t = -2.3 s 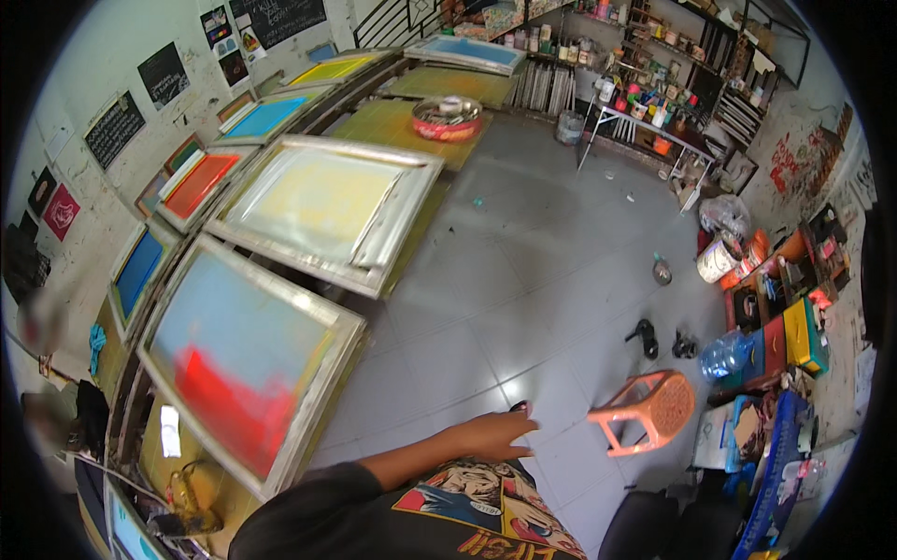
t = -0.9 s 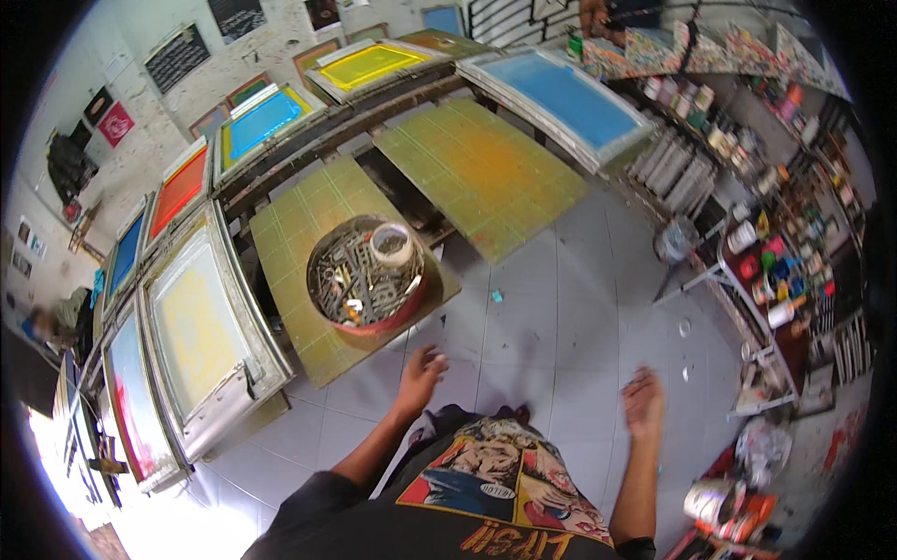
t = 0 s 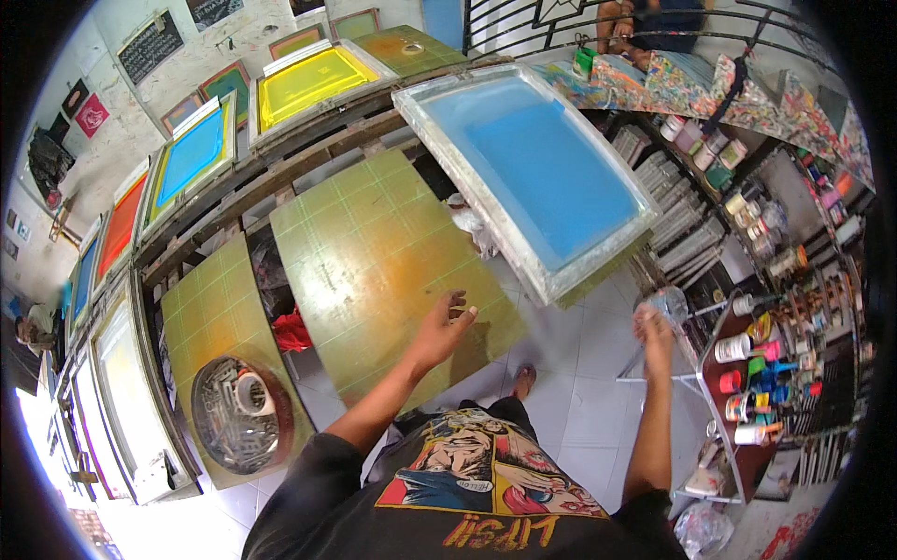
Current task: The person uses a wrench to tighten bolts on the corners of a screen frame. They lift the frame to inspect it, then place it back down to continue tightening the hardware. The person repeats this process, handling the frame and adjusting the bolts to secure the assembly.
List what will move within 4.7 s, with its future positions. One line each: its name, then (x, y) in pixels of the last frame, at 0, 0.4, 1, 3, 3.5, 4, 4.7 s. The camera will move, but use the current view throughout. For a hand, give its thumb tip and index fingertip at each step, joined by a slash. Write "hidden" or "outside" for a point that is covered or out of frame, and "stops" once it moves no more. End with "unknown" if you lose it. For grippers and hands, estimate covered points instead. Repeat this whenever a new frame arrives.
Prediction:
blue mesh screen frame: (530, 171) (538, 169) (541, 167) hidden hidden (236, 366) (367, 317)
slotted metal clamp bracket: hidden (481, 65) (491, 66) hidden hidden (455, 493) (466, 462)
left hand: (473, 312)/(460, 293) (510, 267)/(479, 261) (511, 259)/(490, 257) unknown
right hand: (645, 313)/(638, 309) (641, 183)/(642, 186) (624, 173)/(626, 185) unknown

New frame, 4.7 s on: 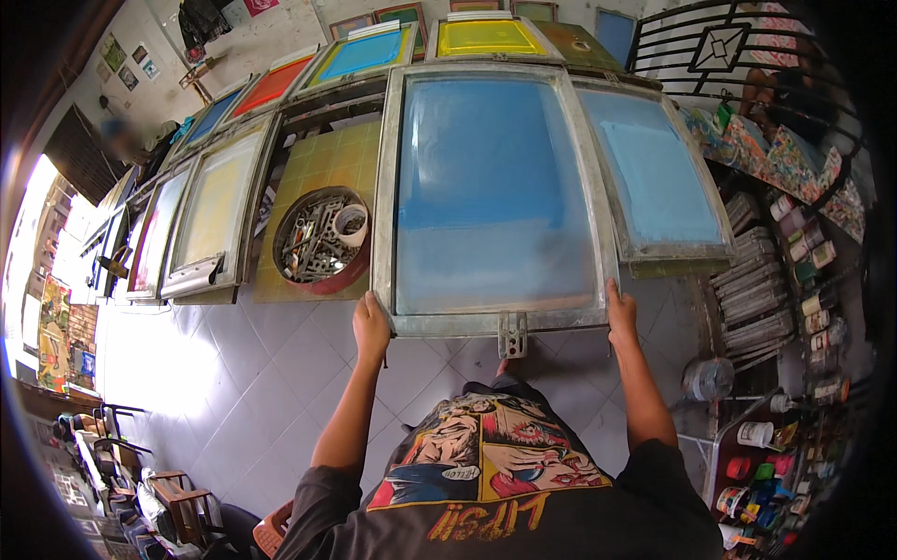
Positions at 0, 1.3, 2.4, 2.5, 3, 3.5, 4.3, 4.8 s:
dark open-end wrench: hidden hidden hidden hidden hidden (380, 290) (530, 296) (539, 294)
slotted metal clamp bracket: (512, 335) (514, 293) (518, 277) stops
left hand: (369, 292)/(378, 303) (385, 264)/(392, 281) (327, 261)/(320, 260) (309, 255)/(304, 255) (317, 245)/(312, 248) (365, 271)/(368, 275) (506, 303)/(504, 275) (518, 304)/(524, 282)
right hand: (611, 280)/(606, 301) (603, 246)/(608, 259) (615, 239)/(626, 230) (605, 233)/(613, 222) (462, 306)/(471, 289) (379, 310)/(386, 278) (536, 314)/(538, 298) (542, 314)/(545, 295)

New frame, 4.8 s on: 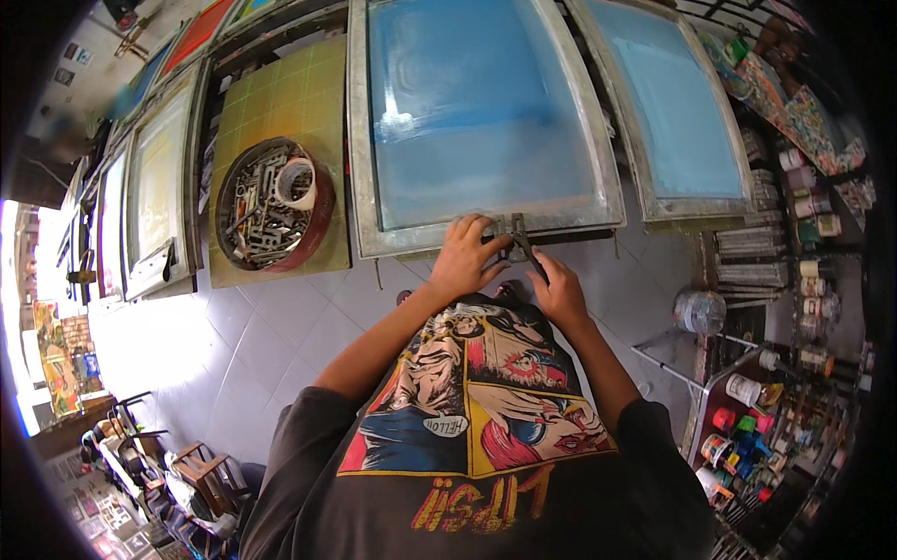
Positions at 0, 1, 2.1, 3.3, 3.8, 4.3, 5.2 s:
dark open-end wrench: (528, 249) (525, 206) (544, 243) (519, 259) (527, 248) (526, 207) (522, 244)
left hand: (504, 263)/(510, 238) (488, 261)/(484, 223) (508, 259)/(520, 224) (482, 240)/(484, 230) (485, 241)/(488, 231) (487, 241)/(487, 231) (487, 251)/(496, 229)
right hand: (532, 273)/(536, 250) (543, 219)/(534, 196) (539, 275)/(537, 250) (525, 277)/(527, 257) (538, 264)/(535, 245) (546, 209)/(533, 199) (515, 278)/(518, 253)

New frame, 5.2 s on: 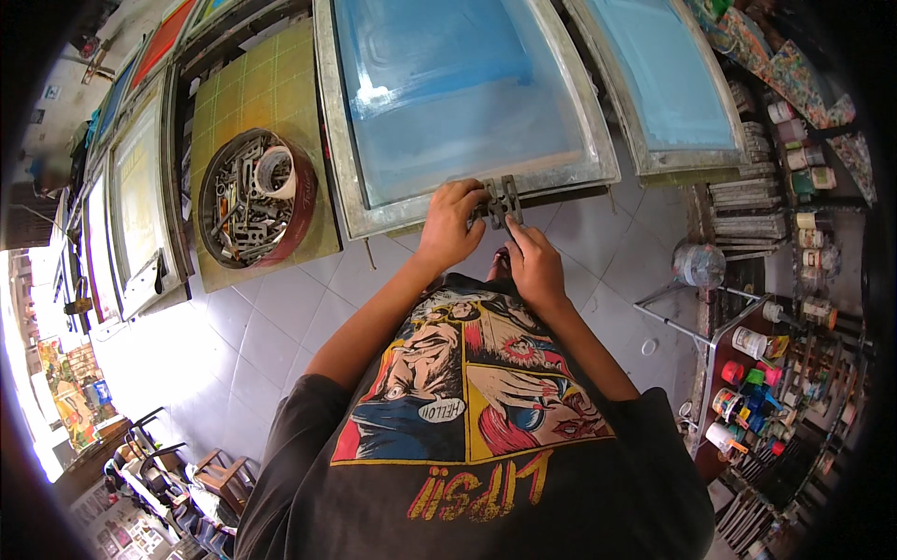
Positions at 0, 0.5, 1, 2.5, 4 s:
left hand: (478, 219)/(485, 195) (479, 217)/(484, 195) (481, 210)/(478, 198) (479, 217)/(470, 199) (472, 238)/(453, 185)
right hand: (510, 245)/(510, 219) (527, 218)/(529, 201) (509, 206)/(510, 189) (506, 208)/(496, 183) (517, 210)/(518, 201)

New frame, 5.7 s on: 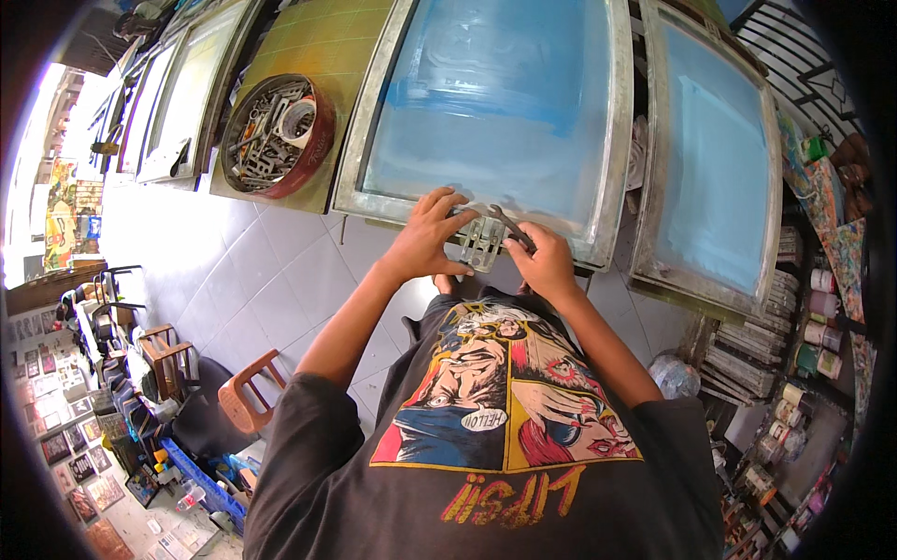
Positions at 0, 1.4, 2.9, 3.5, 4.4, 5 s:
dark open-end wrench: (516, 231) (513, 222) (498, 235) (499, 242) (523, 248) (602, 287)
slotted metal clamp bracket: (482, 239) (482, 239) (482, 239) (470, 246) (501, 249) (533, 250)
left hand: (465, 268)/(477, 213) (458, 262)/(470, 208) (482, 269)/(492, 217) (466, 269)/(478, 217) (502, 277)/(515, 225) (522, 274)/(547, 216)
right hand: (511, 243)/(517, 232) (507, 233)/(509, 224) (494, 244)/(498, 228) (494, 248)/(498, 235) (514, 257)/(522, 244) (589, 288)/(594, 286)

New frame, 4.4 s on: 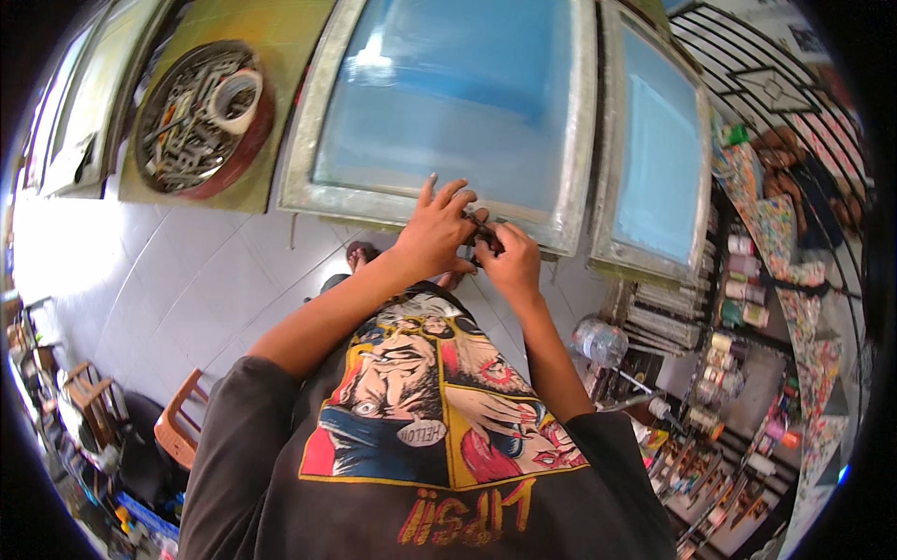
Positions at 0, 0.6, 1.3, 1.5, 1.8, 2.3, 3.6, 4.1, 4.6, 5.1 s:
dark open-end wrench: (491, 235) (560, 266) (549, 255) (542, 251) (543, 248) (549, 248) (586, 271) (570, 269) stops
slotted metal clamp bracket: (474, 238) (523, 240) (583, 259) (567, 256) (567, 256) (569, 256) (603, 270) (592, 273) stops
left hand: (469, 266)/(482, 213) (490, 262)/(517, 204) (527, 272)/(550, 220) (525, 274)/(547, 222) (523, 275)/(542, 221) (523, 275)/(540, 221) (555, 287)/(575, 239) (546, 268)/(566, 242) (544, 267)/(562, 247) (556, 269)/(573, 249)
right hand: (481, 245)/(488, 231) (549, 268)/(552, 266) (541, 262)/(539, 259) (529, 262)/(528, 259) (530, 261)/(529, 259) (536, 258)/(533, 256) (578, 275)/(574, 270) (561, 273)/(557, 269) stops

